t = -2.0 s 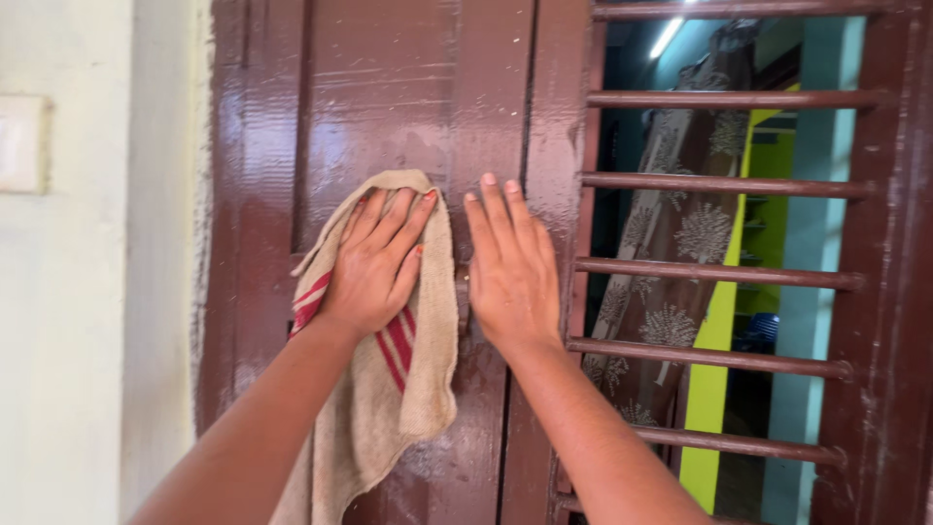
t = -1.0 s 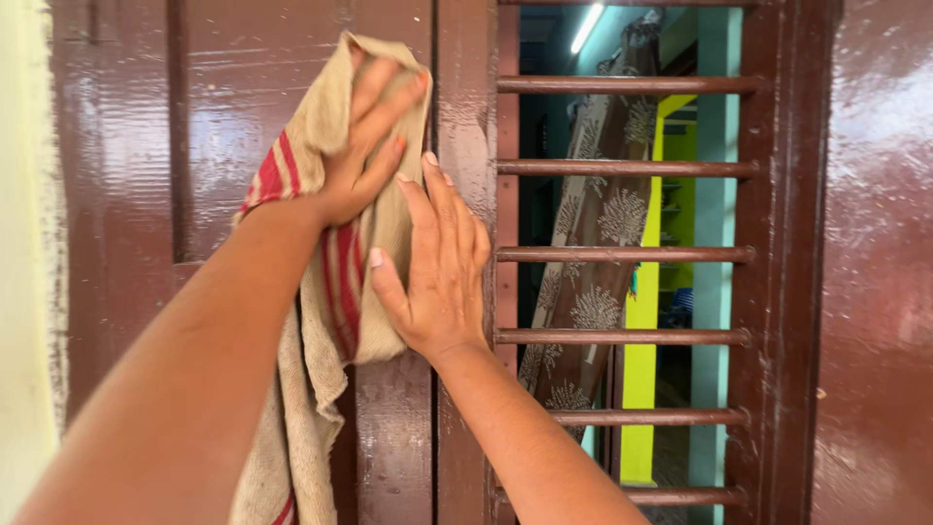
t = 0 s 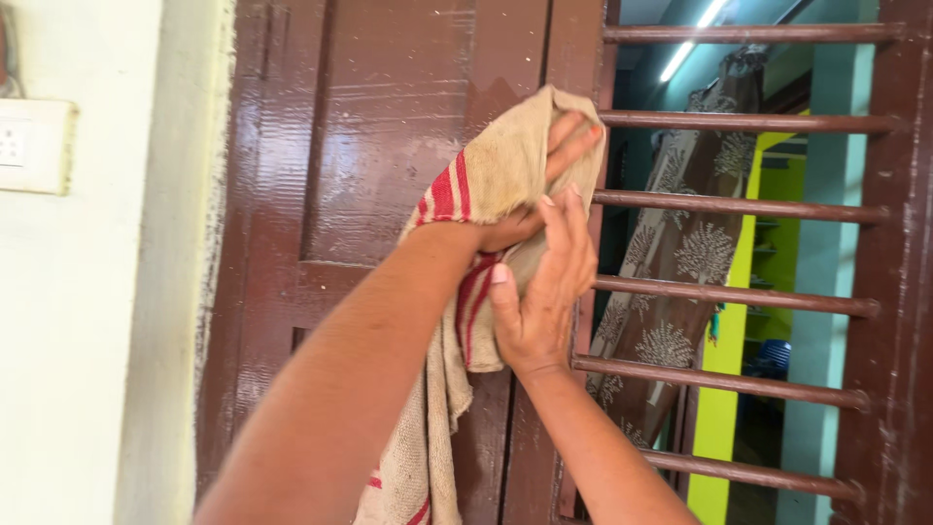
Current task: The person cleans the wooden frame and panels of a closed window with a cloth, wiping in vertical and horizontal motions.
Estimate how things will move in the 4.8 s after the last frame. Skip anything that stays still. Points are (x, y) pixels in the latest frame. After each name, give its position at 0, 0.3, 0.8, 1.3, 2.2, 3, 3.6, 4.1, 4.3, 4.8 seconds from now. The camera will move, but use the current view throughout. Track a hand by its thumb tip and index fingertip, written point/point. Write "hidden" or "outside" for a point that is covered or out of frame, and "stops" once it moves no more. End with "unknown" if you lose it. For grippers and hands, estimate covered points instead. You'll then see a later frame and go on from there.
beige cloth with red stripes: (466, 284) (473, 271) (448, 281) (390, 300) (322, 367) (374, 351) (367, 421) (291, 409) (306, 412) (303, 320)
left hand: (565, 199)/(594, 122) (538, 137)/(521, 62) (489, 133)/(471, 72) (401, 148)/(373, 98) (343, 254)/(327, 200) (433, 227)/(424, 171) (432, 330)/(435, 284) (330, 300)/(330, 262) (327, 304)/(324, 252) (330, 178)/(316, 126)
right hand: (501, 267)/(550, 200) (502, 265)/(543, 204) (494, 273)/(527, 211) (464, 277)/(466, 234) (469, 287)/(468, 243) (452, 301)/(471, 243) (465, 302)/(475, 252) (463, 295)/(471, 252) (456, 293)/(466, 251) (455, 297)/(464, 253)

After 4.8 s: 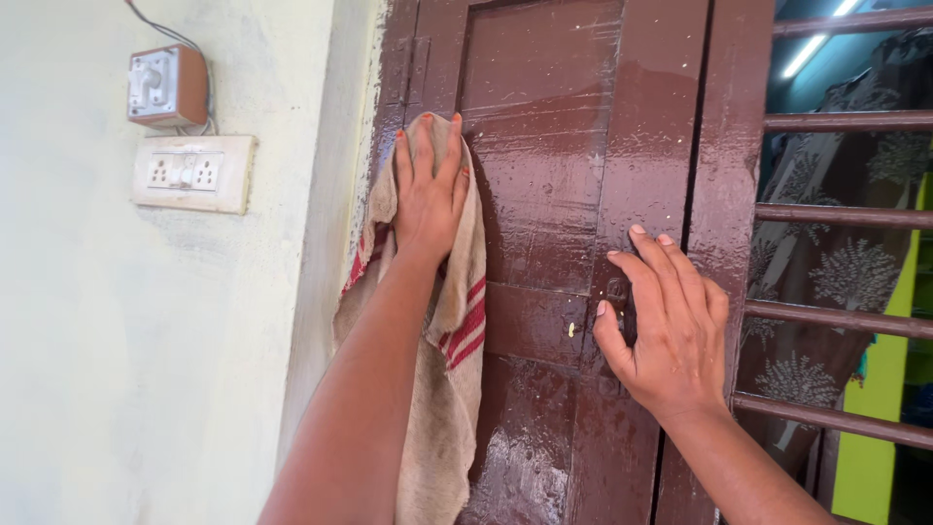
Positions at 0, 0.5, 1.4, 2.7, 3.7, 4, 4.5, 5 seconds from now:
beige cloth with red stripes: (434, 314) (437, 379) (404, 515) outside (445, 510) (454, 520) outside outside
left hand: (462, 171)/(450, 119) (432, 215)/(395, 177) (404, 376)/(388, 328) (440, 377)/(431, 366) (486, 357)/(443, 330) (532, 381)/(497, 347) (577, 426)/(581, 375) (575, 436)/(584, 385)
right hand: (606, 304)/(619, 254) (608, 302)/(623, 256) (603, 374)/(639, 310) (610, 374)/(636, 303) stops

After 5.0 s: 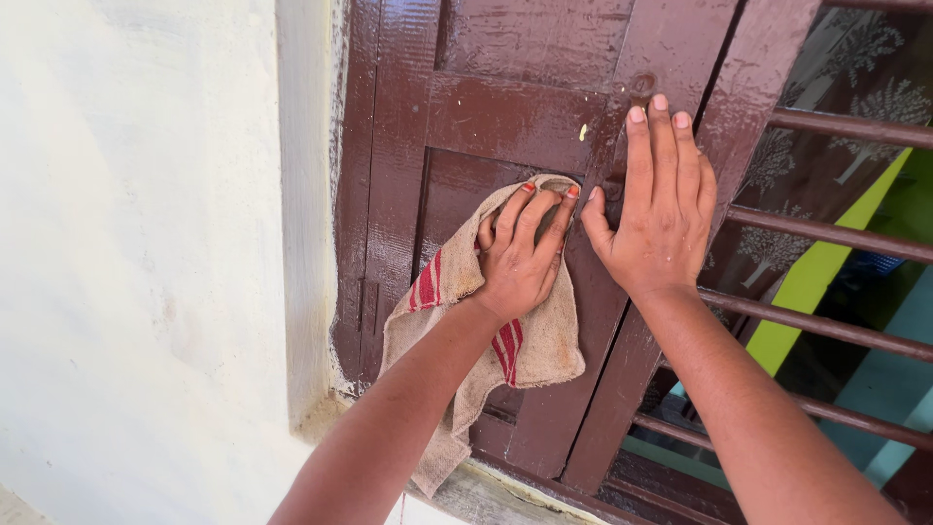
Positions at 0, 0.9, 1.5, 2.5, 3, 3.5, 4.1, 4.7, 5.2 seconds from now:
beige cloth with red stripes: (481, 318) (491, 315) (499, 332) (466, 400) (489, 401) (504, 348) (518, 317) (496, 371) (423, 295)
left hand: (555, 246)/(571, 198) (556, 250)/(571, 209) (560, 260)/(566, 219) (535, 388)/(535, 343) (578, 333)/(582, 289) (574, 351)/(624, 326) (609, 273)/(628, 214) (568, 310)/(556, 253) (456, 208)/(445, 159)
right hand: (601, 190)/(642, 113) (606, 192)/(651, 130) (602, 200)/(641, 132) (606, 203)/(637, 145) (617, 206)/(639, 145) (641, 211)/(639, 158) (651, 226)/(661, 154) (640, 223)/(655, 157) (628, 219)/(647, 161)

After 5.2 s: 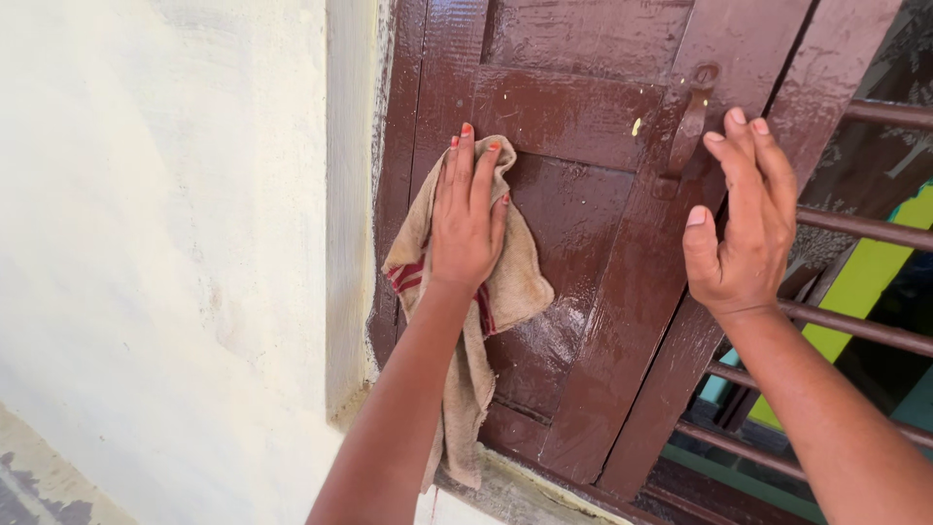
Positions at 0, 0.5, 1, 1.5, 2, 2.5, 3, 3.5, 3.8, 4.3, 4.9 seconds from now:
beige cloth with red stripes: (466, 284) (424, 369) (418, 268) (418, 349) (420, 397) (437, 426) (418, 405) (420, 418) (468, 445) (458, 439) (463, 446)
left hand: (500, 195)/(488, 144) (417, 289)/(395, 280) (450, 179)/(428, 166) (448, 275)/(397, 256) (444, 332)/(386, 328) (448, 360)/(403, 363) (411, 325)/(369, 333) (409, 353)/(378, 352) (494, 385)/(450, 371) (497, 383)/(463, 354) (553, 436)/(538, 404)
right hand: (696, 202)/(715, 138) (676, 196)/(703, 142) (675, 195)/(706, 131) (673, 194)/(705, 137) (680, 191)/(707, 129) (675, 190)/(703, 136) (674, 194)/(704, 140) (677, 194)/(706, 136) (678, 190)/(709, 138) (675, 195)/(705, 134) (663, 193)/(705, 133)

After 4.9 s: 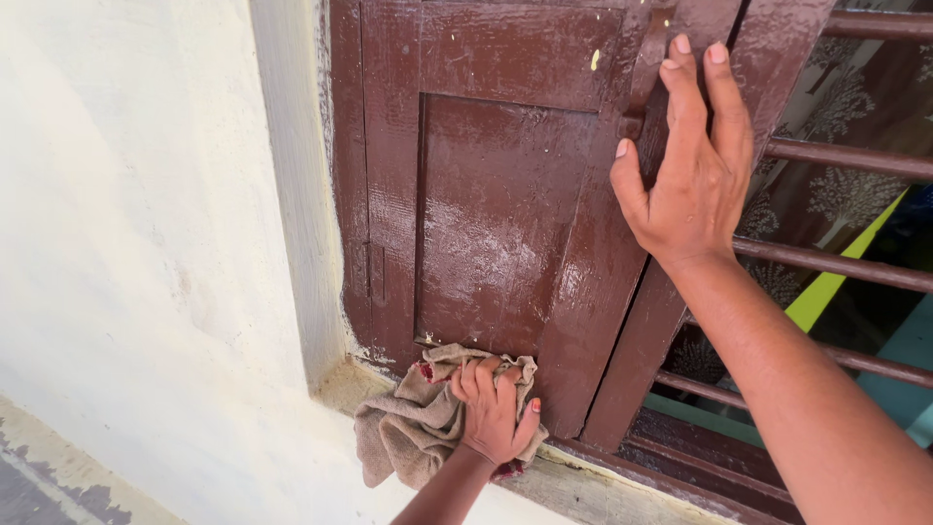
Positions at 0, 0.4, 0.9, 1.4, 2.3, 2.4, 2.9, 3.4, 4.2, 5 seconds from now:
beige cloth with red stripes: (442, 413) (446, 409) (450, 407) (435, 399) (402, 398) (400, 411) (454, 441) (404, 453) (381, 450) (385, 455)
left hand: (531, 399)/(516, 369) (535, 393)/(524, 368) (543, 384)/(528, 359) (525, 395)/(524, 376) (468, 362)/(458, 348) (481, 369)/(471, 355) (507, 422)/(527, 395) (419, 370)/(434, 338) (403, 356)/(418, 332) (416, 356)/(429, 346)
right hand: (633, 144)/(674, 74) (571, 304)/(552, 247) (570, 353)/(548, 308) (567, 361)/(545, 314) (561, 372)/(543, 325) (560, 374)/(541, 328) (558, 376)/(540, 334) stops

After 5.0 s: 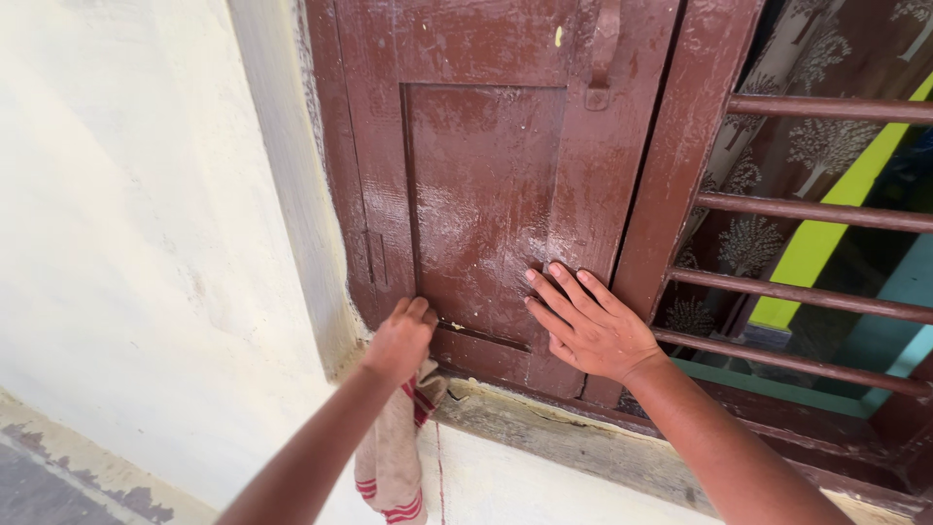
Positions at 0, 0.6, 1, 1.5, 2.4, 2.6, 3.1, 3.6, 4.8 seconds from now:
beige cloth with red stripes: (397, 423) (408, 429) (401, 424) (472, 419) (473, 425) (467, 435) (465, 386) (471, 372) (577, 348)
left hand: (416, 330)/(427, 320) (398, 326)/(406, 315) (435, 358)/(459, 327) (501, 347)/(519, 329) (511, 352)/(521, 330) (509, 364)/(521, 345) (430, 264)/(428, 259) (402, 242)/(397, 239) (398, 188)/(386, 147)
right hand: (547, 336)/(528, 297) (547, 337)/(527, 297) (546, 336)/(526, 297) (546, 334)/(528, 295) (545, 337)/(526, 297) (546, 339)/(525, 300) (542, 342)/(519, 304) (516, 415)/(513, 412) (517, 353)/(495, 296)

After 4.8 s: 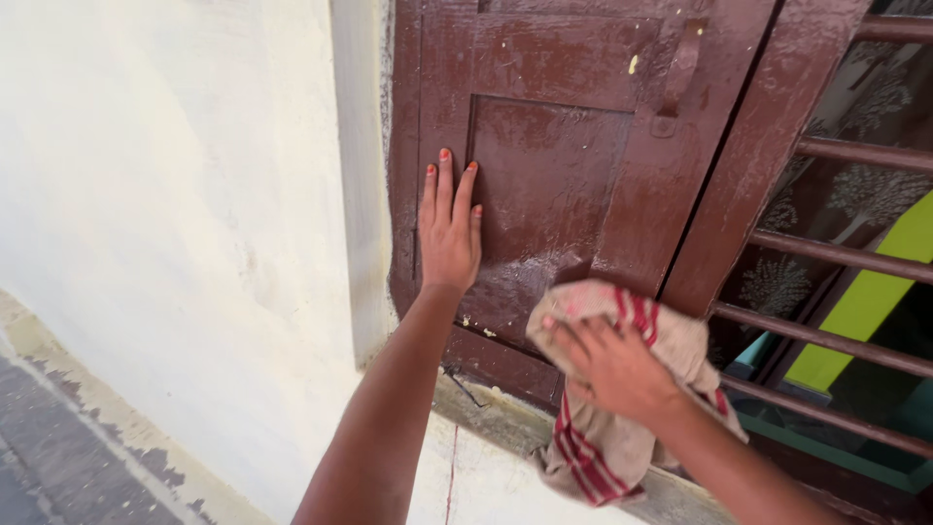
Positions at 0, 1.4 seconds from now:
beige cloth with red stripes: (627, 386) (604, 430)
left hand: (474, 202)/(471, 163) (481, 215)/(483, 178)
right hand: (563, 381)/(548, 321) (618, 430)/(588, 416)

